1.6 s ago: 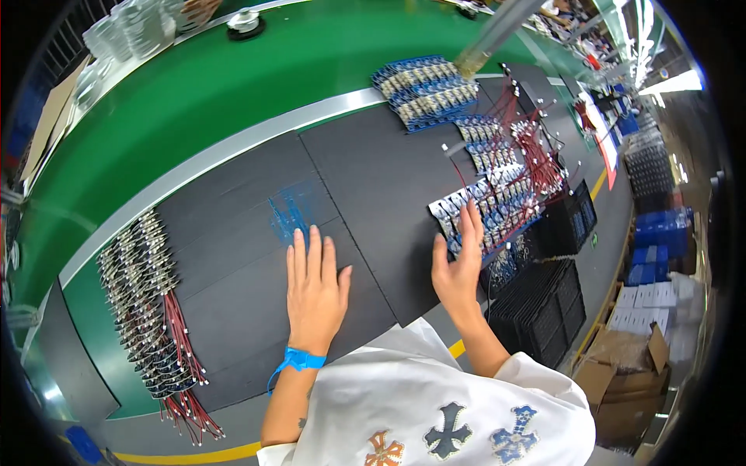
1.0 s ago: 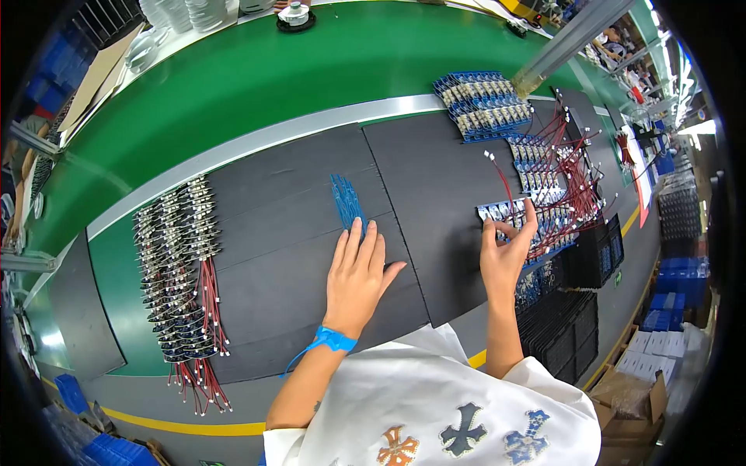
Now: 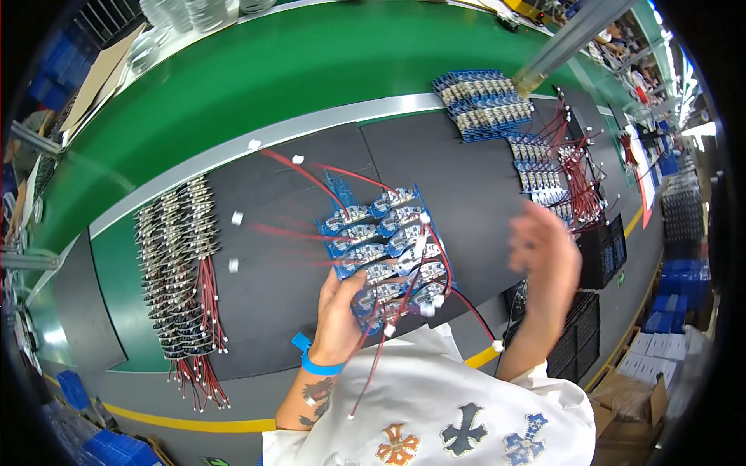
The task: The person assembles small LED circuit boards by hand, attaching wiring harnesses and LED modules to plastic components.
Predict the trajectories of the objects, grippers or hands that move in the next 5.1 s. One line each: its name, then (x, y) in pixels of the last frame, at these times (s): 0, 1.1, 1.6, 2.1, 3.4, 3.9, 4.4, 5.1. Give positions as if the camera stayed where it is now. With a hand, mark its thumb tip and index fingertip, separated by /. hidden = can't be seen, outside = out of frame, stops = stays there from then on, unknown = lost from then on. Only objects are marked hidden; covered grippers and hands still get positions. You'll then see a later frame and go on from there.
blue circuit board panel with red wires: (385, 254) (364, 276) (336, 300) (306, 310) (256, 377) (305, 351) (246, 380) (300, 386)
thin blue edge strip: hidden hidden hidden (266, 294) hidden (273, 310) (274, 323) (275, 341)
left hand: (356, 264)/(371, 250) (312, 275)/(345, 263) (297, 277)/(335, 272) (284, 297)/(306, 290) (221, 354)/(250, 357) (283, 329)/(296, 320) (214, 372)/(240, 366) (276, 365)/(308, 368)
right hand: (553, 224)/(529, 203) (407, 227)/(388, 230) (438, 194)/(424, 203) (601, 254)/(590, 245) (299, 266)/(294, 260) (303, 324)/(295, 317) (295, 271)/(287, 264) (312, 328)/(300, 322)

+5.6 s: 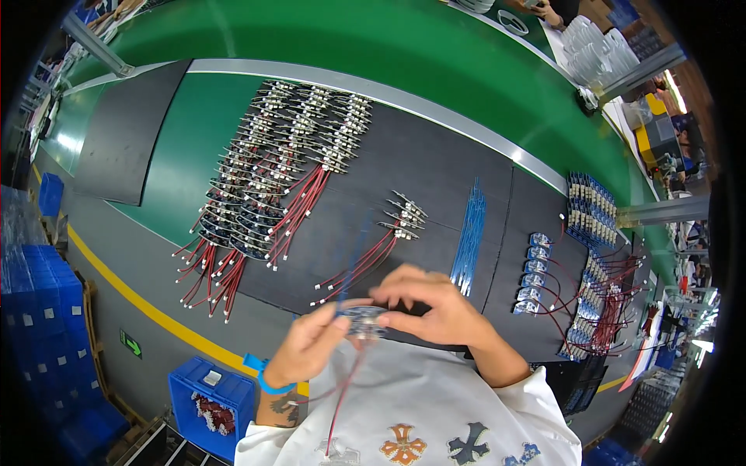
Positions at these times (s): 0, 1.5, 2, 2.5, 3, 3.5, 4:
blue circuit board panel with red wires: (362, 322) (398, 223) stops
thin blue edge strip: (350, 274) (319, 283) (442, 276) (492, 241) stops
left hand: (339, 315)/(360, 303) (316, 322)/(317, 359) (409, 316)/(391, 309) (368, 262)/(365, 255) (372, 260)/(370, 258) (376, 256)/(372, 255) (377, 255)/(373, 249)
right hand: (386, 309)/(382, 289) (391, 306)/(382, 299) (428, 274)/(428, 251) (413, 254)/(417, 246) (408, 246)/(412, 244) (407, 246)/(410, 241) (417, 219)/(417, 202)

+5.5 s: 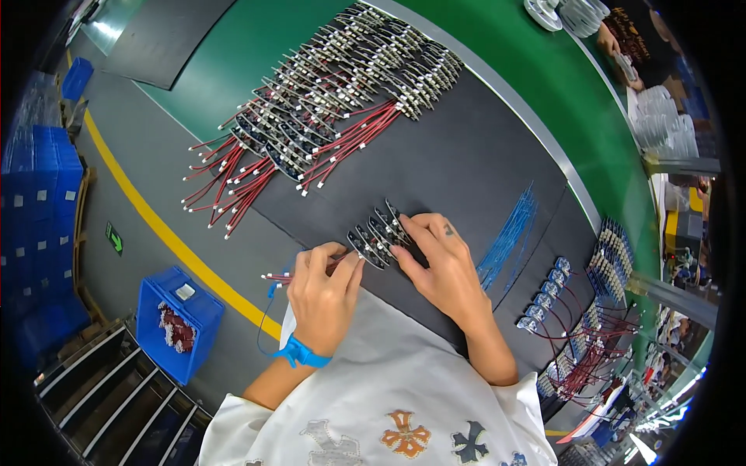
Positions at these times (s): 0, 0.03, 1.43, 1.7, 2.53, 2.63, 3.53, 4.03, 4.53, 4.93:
blue circuit board panel with red wires: (379, 235) (377, 236) (379, 130) (380, 129) (371, 136) (378, 135) (378, 135) (378, 135) (378, 135) hidden
row of blue circuit boards with red wires: (545, 295) (545, 295) (545, 295) (545, 295) (545, 295) (539, 292) (474, 261) (456, 248) (447, 262) (448, 266)
thin blue edge strip: hidden hidden hidden hidden hidden hidden hidden (489, 260) (479, 274) (477, 283)
left hand: (358, 265)/(356, 254) (357, 268)/(355, 256) (370, 159)/(362, 156) (364, 157)/(357, 153) (352, 163)/(342, 153) (357, 168)/(347, 150) (468, 248)/(480, 251) (456, 226)/(459, 225) (453, 223)/(465, 244) (458, 242)/(465, 253)
right hand: (403, 246)/(407, 220) (399, 248)/(404, 221) (411, 129)/(400, 115) (408, 124)/(401, 110) (457, 161)/(465, 151) (543, 221)/(554, 209) (529, 359)/(551, 330) (443, 318)/(447, 321) (427, 329)/(428, 326) (430, 328)/(429, 329)

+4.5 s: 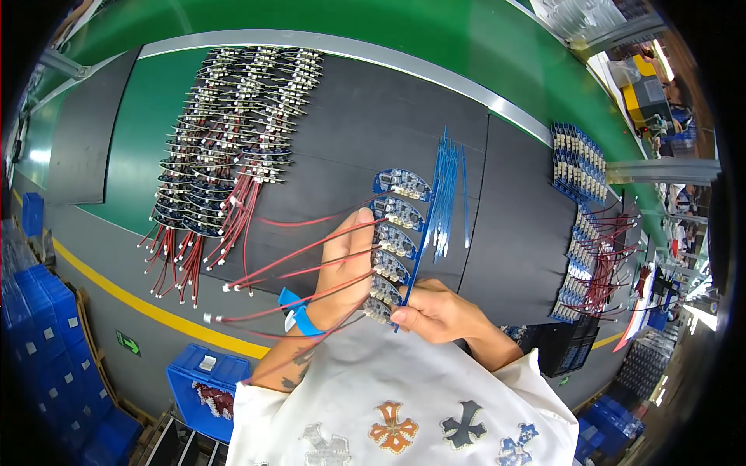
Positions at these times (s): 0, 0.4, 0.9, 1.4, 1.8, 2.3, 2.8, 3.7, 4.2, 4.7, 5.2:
row of blue circuit boards with red wires: (394, 245) (396, 249) (399, 257) (403, 252) (405, 244) (410, 238) (396, 169) (374, 221) (376, 233) (382, 233) (382, 233)
thin blue edge strip: (420, 247) (420, 258) (419, 270) (428, 267) (429, 267) (450, 262) (492, 214) (494, 217) (497, 216) (451, 313) (463, 334)
left hand: (367, 212)/(394, 224) (378, 228)/(395, 233) (391, 277)/(400, 257) (390, 231)/(400, 234) (390, 232)/(400, 225) (391, 210)/(404, 237) (386, 149)/(370, 173) (378, 231)/(361, 226) (363, 264)/(377, 241) (397, 291)/(403, 286) (390, 307)/(399, 326)
right hand: (390, 320)/(393, 316) (391, 319)/(395, 319) (386, 341)/(394, 339) (420, 263)/(418, 281) (428, 250)/(419, 274) (455, 209)/(440, 248) (522, 171)/(500, 198) (527, 173)/(504, 198) (530, 175)/(506, 199) (429, 296)/(436, 311) (454, 278)/(441, 304)

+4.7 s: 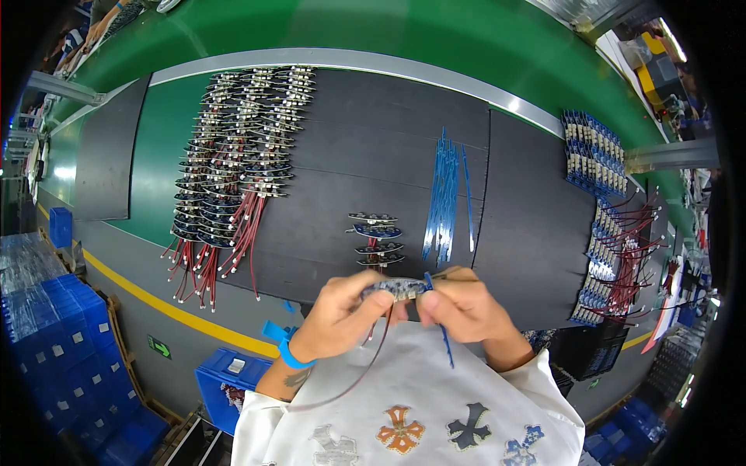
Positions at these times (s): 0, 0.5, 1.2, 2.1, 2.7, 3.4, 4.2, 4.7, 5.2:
row of blue circuit boards with red wires: (377, 240) (377, 240) (371, 246) (363, 248) (355, 239) (331, 258) (259, 229) (268, 230) (243, 231)
thin blue edge strip: (441, 320) (453, 344) (468, 243) stops
left hand: (389, 296)/(400, 291) (386, 312)/(396, 331) (385, 286)/(366, 278) (374, 286)/(350, 289) (358, 274)/(344, 266) (331, 285)/(323, 276) (261, 254)/(248, 248) (269, 255)/(261, 256) (251, 255)/(246, 254)
right hand: (420, 302)/(431, 317) (444, 284)/(435, 311) (403, 240)/(401, 229) (396, 273)/(394, 256) (390, 220)/(386, 204) (363, 248)/(358, 228) (282, 208)/(271, 198) (293, 232)/(284, 206) (576, 249)/(580, 244)

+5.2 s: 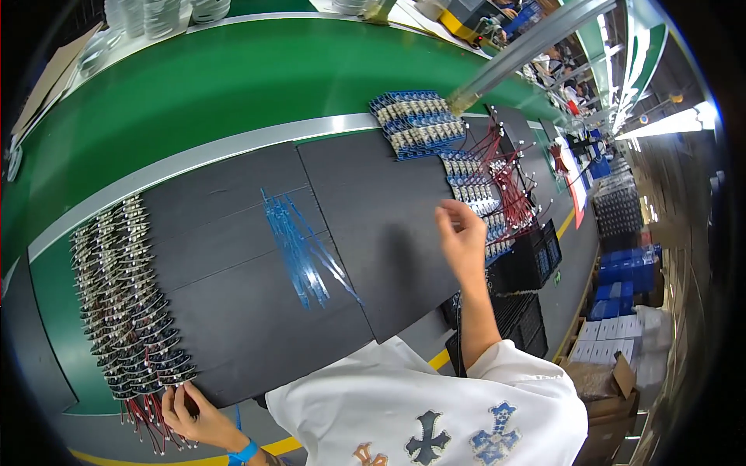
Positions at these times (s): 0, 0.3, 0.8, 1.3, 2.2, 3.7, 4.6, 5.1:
row of blue circuit boards with red wires: (163, 370) (178, 375) (177, 369) (170, 373) stops
blue circuit board panel with red wires: (469, 178) (469, 178) (480, 175) (495, 176) (508, 181) (287, 310) (245, 368) (239, 378)
row of blue circuit boards with red wires: hidden hidden hidden hidden hidden (361, 253) (384, 224) (384, 224)
small circuit board with red wire: hidden hidden hidden hidden hidden hidden (237, 307) (215, 254)
left hand: (184, 386)/(179, 388) (191, 393)/(178, 394) (197, 386)/(189, 388) (287, 386)/(274, 370) (358, 326)/(367, 322) (262, 305)/(283, 290) (226, 344)/(250, 334) (227, 360)/(244, 367)
right hand: (439, 209)/(440, 202) (455, 182)/(465, 179) (496, 168)/(500, 172) (535, 174)/(531, 167) (527, 163)/(527, 166) (364, 224)/(351, 229) (257, 297)/(247, 295) (243, 287)/(230, 270)

